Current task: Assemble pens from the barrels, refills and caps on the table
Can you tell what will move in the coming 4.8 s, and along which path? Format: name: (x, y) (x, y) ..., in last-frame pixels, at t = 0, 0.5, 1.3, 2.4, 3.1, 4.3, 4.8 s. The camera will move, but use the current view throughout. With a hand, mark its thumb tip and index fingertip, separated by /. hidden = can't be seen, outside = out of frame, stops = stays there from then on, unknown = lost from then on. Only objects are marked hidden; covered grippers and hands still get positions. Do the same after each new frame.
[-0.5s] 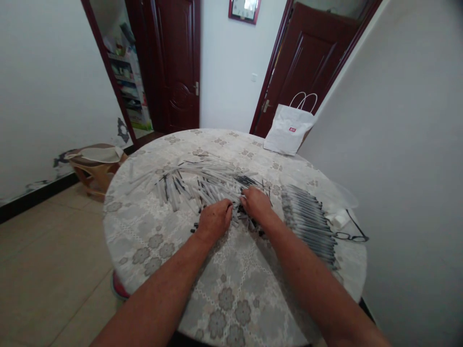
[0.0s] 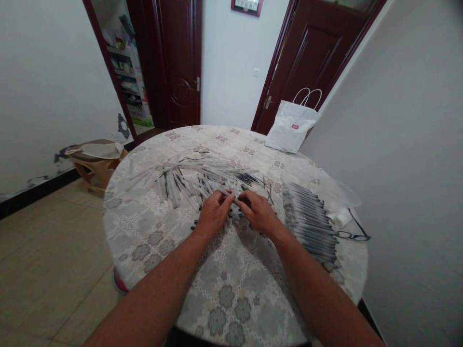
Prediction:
thin black ink refill: hidden hidden (255, 198) (259, 206) (250, 195) hidden hidden
left hand: (234, 197)/(234, 197) (234, 197)/(233, 199) (232, 193)/(231, 196) (233, 194)/(231, 196) (230, 191)/(226, 193) stops
right hand: (239, 202)/(238, 202) (262, 206)/(263, 206) (257, 205)/(255, 205) (246, 205)/(247, 201) (265, 195)/(258, 196) (264, 219)/(259, 217) (259, 220)/(257, 220)

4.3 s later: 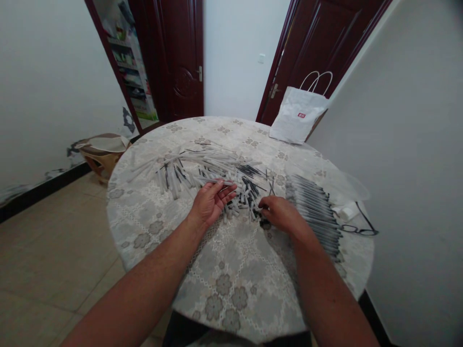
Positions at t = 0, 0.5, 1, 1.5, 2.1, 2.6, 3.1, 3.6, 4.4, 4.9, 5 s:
translucent pen barrel: (224, 185) (225, 185) (229, 187) (228, 187) (229, 189) (231, 190) (233, 190) (232, 191) (232, 191) (256, 179) (256, 180)
small black pen end piece: hidden (255, 208) (244, 192) (242, 192) (244, 193) hidden hidden hidden hidden hidden hidden
left hand: (224, 181)/(223, 183) (227, 183)/(224, 184) (233, 187)/(231, 185) (234, 188)/(233, 186) (237, 191)/(235, 188) (239, 192)/(237, 190) (239, 192)/(236, 190) (239, 192)/(237, 190) (241, 193)/(239, 194) (238, 210)/(244, 206) (238, 210)/(244, 207)
right hand: (264, 211)/(259, 209) (259, 212)/(256, 212) (245, 196)/(245, 193) (245, 195)/(245, 193) (246, 194)/(245, 194) (247, 197)/(246, 199) (248, 196)/(246, 202) (248, 197)/(246, 205) (245, 199)/(243, 199) (264, 188)/(261, 185) (264, 189)/(260, 185)

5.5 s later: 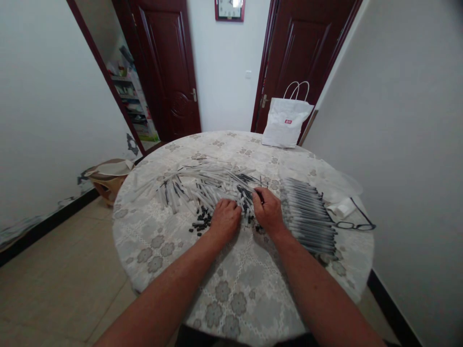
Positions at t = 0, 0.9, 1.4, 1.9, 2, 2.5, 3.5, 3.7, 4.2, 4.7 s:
translucent pen barrel: (247, 186) (232, 196) (231, 195) (227, 198) (229, 197) (232, 196) (231, 195) (227, 197) (223, 198) (227, 199)
clear pen cap: hidden (202, 189) (206, 190) (219, 197) (221, 196) (217, 196) (208, 192) (209, 192) (208, 190) (216, 193)
left hand: (240, 215)/(241, 215) (205, 188)/(203, 186) (207, 189)/(207, 186) (223, 196)/(221, 195) (229, 199)/(226, 198) (219, 194)/(216, 194) (207, 189)/(205, 189) (208, 190)/(205, 188) (207, 189)/(204, 187) (216, 191)/(214, 189)
right hand: (255, 194)/(252, 192) (244, 204)/(241, 203) (245, 203)/(242, 201) (236, 201)/(235, 199) (235, 202)/(234, 199) (241, 202)/(240, 200) (247, 199)/(245, 201) (241, 203)/(239, 202) (236, 208)/(232, 205) (236, 204)/(234, 208)

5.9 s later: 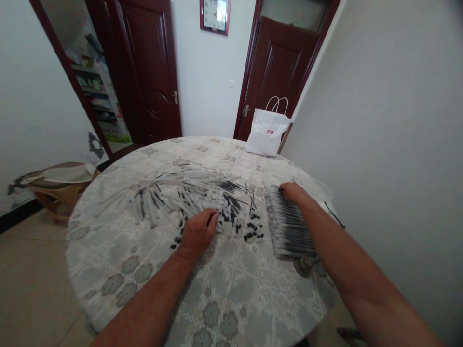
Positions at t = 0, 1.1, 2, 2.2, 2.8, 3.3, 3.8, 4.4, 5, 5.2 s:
translucent pen barrel: hidden (211, 211) (206, 213) (207, 212) (207, 209) (206, 208) (201, 205) (211, 213) (207, 209) (207, 209)
thin black ink refill: hidden hidden hidden hidden (242, 197) (240, 197) (226, 202) (222, 213) hidden hidden
left hand: (218, 216)/(218, 216) (216, 213)/(216, 209) (210, 209)/(211, 209) (211, 209)/(211, 210) (207, 204)/(205, 206) (205, 203)/(203, 206) (200, 201)/(200, 204) (211, 207)/(211, 208) (208, 204)/(206, 205) (209, 205)/(206, 205)
right hand: (286, 192)/(279, 191) (229, 214)/(230, 214) (237, 238)/(229, 239) (233, 234)/(229, 236) (255, 193)/(255, 193) (254, 193)/(254, 193) (245, 203)/(243, 201) (231, 213)/(230, 212) (228, 223)/(228, 223) (229, 214)/(226, 209)

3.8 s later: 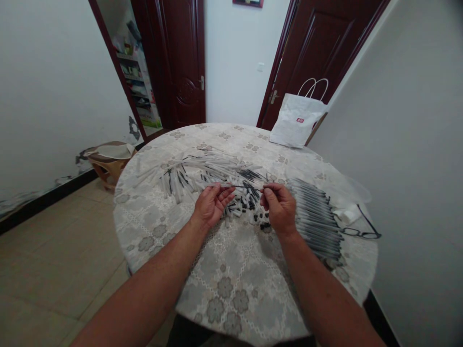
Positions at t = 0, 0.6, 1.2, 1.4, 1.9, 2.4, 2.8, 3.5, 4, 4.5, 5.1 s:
translucent pen barrel: (221, 187) (231, 196) (227, 192) (227, 192) (228, 192) (230, 192) stops
thin black ink refill: (247, 187) (242, 197) hidden hidden hidden hidden hidden hidden hidden hidden hidden
left hand: (221, 184)/(221, 187) (231, 190)/(230, 192) (229, 187)/(226, 188) (230, 189)/(226, 189) (231, 190)/(228, 189) (233, 191)/(229, 190) (235, 192)/(232, 191) stops
right hand: (266, 190)/(264, 189) (250, 199)/(249, 199) (246, 209)/(245, 209) (248, 200)/(245, 195) (246, 196)/(246, 193) (245, 198)/(245, 195) (246, 197)/(245, 198) (251, 196)/(248, 205) (250, 198)/(248, 204) stops

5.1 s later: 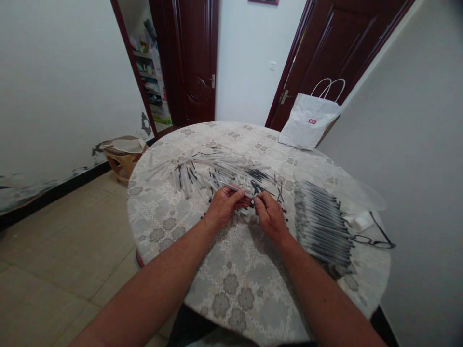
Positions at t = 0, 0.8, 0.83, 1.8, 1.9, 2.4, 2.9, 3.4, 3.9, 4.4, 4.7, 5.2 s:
translucent pen barrel: (241, 192) (270, 172) (270, 172) (269, 173) (269, 173) (262, 182) (254, 187) (250, 186) (240, 190) (240, 192) (241, 193) (297, 181)
clear pen cap: hidden hidden hidden hidden hidden (241, 191) (231, 185) (229, 182) (225, 179) (228, 181) (231, 182) (284, 176)
left hand: (246, 191)/(243, 192) (260, 224)/(264, 219) (260, 225)/(264, 220) (254, 221)/(255, 221) (255, 222)/(256, 222) (241, 191)/(239, 189) (229, 182)/(228, 179) (231, 182)/(231, 179) (226, 178)/(225, 177) (228, 179)/(227, 179) (233, 181)/(231, 180) (241, 185)/(240, 188)
right hand: (256, 199)/(254, 205) (286, 186)/(284, 183) (286, 186)/(284, 183) (281, 188)/(279, 185) (281, 188)/(279, 185) (274, 191)/(273, 187) (271, 195)/(270, 190) (268, 196)/(267, 192) (250, 203)/(247, 198) (249, 200)/(248, 205) (248, 201)/(246, 205) (301, 187)/(296, 185)

